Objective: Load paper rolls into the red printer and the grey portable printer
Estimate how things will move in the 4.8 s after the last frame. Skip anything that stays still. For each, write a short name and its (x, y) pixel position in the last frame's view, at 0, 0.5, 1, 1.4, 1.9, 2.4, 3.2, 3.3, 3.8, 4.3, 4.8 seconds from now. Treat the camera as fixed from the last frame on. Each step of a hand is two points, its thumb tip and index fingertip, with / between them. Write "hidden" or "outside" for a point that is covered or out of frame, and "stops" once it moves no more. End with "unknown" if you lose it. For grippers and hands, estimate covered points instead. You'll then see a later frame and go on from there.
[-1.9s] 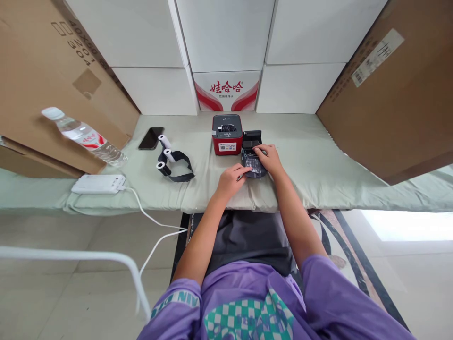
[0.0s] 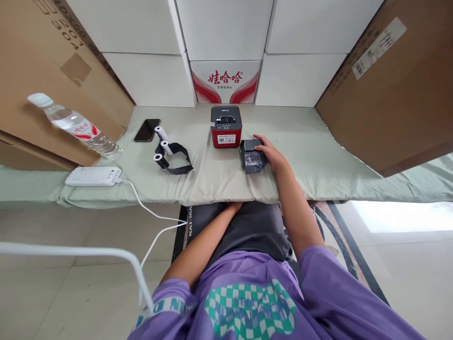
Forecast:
grey portable printer: (252, 156) (252, 156) (253, 151) (254, 155) (252, 157) (253, 157) (252, 156) (252, 154) (260, 132) stops
right hand: (255, 149)/(252, 136) (260, 152)/(254, 135) (261, 142)/(257, 135) (258, 148)/(255, 138) (257, 151)/(259, 131) (259, 151)/(262, 129) (243, 170)/(267, 144) (242, 167)/(266, 142) (251, 142)/(271, 124) (220, 125)/(214, 110) (219, 124)/(213, 125)

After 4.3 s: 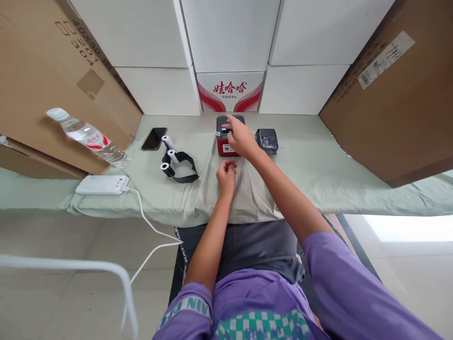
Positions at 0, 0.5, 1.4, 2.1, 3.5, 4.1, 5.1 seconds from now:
left hand: (231, 165)/(235, 163) (237, 167)/(241, 166) (239, 170)/(242, 169) (247, 148)/(251, 137) (219, 135)/(219, 128) (219, 135)/(218, 128) (217, 132)/(218, 138)
right hand: (226, 135)/(220, 121) (225, 134)/(219, 135) (222, 133)/(219, 133) (226, 123)/(220, 122) (235, 138)/(243, 124) (235, 138)/(243, 124) (239, 136)/(242, 124)

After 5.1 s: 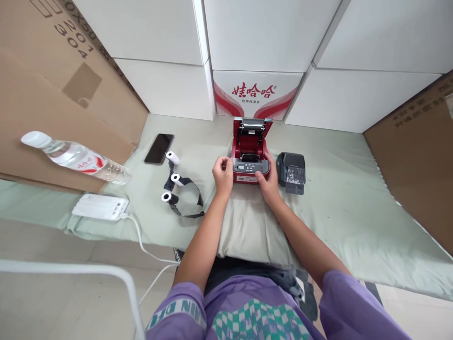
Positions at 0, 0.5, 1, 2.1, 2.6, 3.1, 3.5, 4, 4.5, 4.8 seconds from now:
red printer: (250, 160) (250, 161) (251, 159) hidden (252, 154) (258, 154) (256, 155) (248, 163) (252, 162) (254, 163)
paper roll with dark printed tail: (173, 158) (173, 158) (173, 158) (173, 158) (153, 156) (221, 143) (237, 138) (254, 129) (249, 134) (249, 149)
nearly empty black paper roll: hidden hidden (247, 151) (198, 161) stops
right hand: (258, 171)/(264, 152) (254, 151)/(246, 153) (250, 156)/(246, 155) (180, 155)/(172, 150) (157, 145)/(156, 141) (216, 124)/(206, 128) (237, 113)/(224, 128) (254, 105)/(247, 122) (248, 124)/(250, 114) (251, 145)/(244, 138)

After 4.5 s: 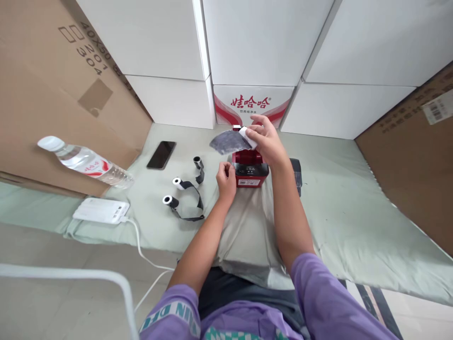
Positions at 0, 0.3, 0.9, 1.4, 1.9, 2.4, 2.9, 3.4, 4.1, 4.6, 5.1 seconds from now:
paper roll with dark printed tail: (246, 138) (246, 152) (244, 156) (247, 159) (247, 159) (247, 159) hidden hidden hidden hidden hidden
left hand: (232, 164)/(232, 169) (235, 167)/(233, 169) (232, 163)/(232, 168) (235, 165)/(237, 162) (246, 171)/(249, 168) (252, 178)/(257, 173) (239, 165)/(239, 156) (236, 159)/(235, 148) (231, 160)/(234, 155) (238, 166)/(234, 153) (236, 166)/(233, 154)
right hand: (245, 128)/(247, 120) (248, 149)/(242, 143) (248, 158)/(236, 153) (246, 141)/(240, 139) (259, 128)/(258, 124) (260, 141)/(252, 136) (257, 154)/(255, 133) (256, 157)/(254, 137) (258, 156)/(257, 137) (259, 148)/(255, 139) (275, 142)/(271, 134)

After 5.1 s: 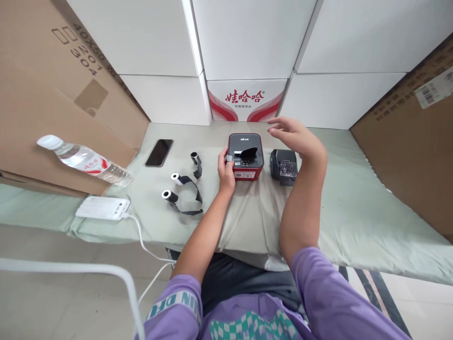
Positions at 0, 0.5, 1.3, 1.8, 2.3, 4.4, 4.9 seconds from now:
right hand: (268, 132)/(265, 125) (270, 159)/(274, 148) (267, 163)/(273, 145) (268, 164)/(274, 144) (280, 151)/(290, 141) (206, 151)/(204, 143) (190, 141)/(187, 138)

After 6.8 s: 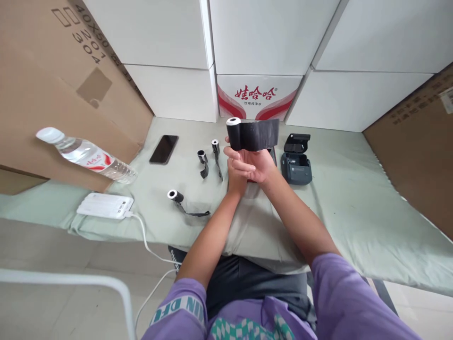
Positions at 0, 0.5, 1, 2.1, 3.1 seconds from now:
paper roll with long dark tail: (235, 133) (239, 141) (316, 120) (294, 155) (297, 161)
right hand: (235, 135)/(228, 141) (243, 142)/(240, 140) (304, 134)/(303, 118) (296, 160)/(289, 152) (306, 144)/(298, 135)

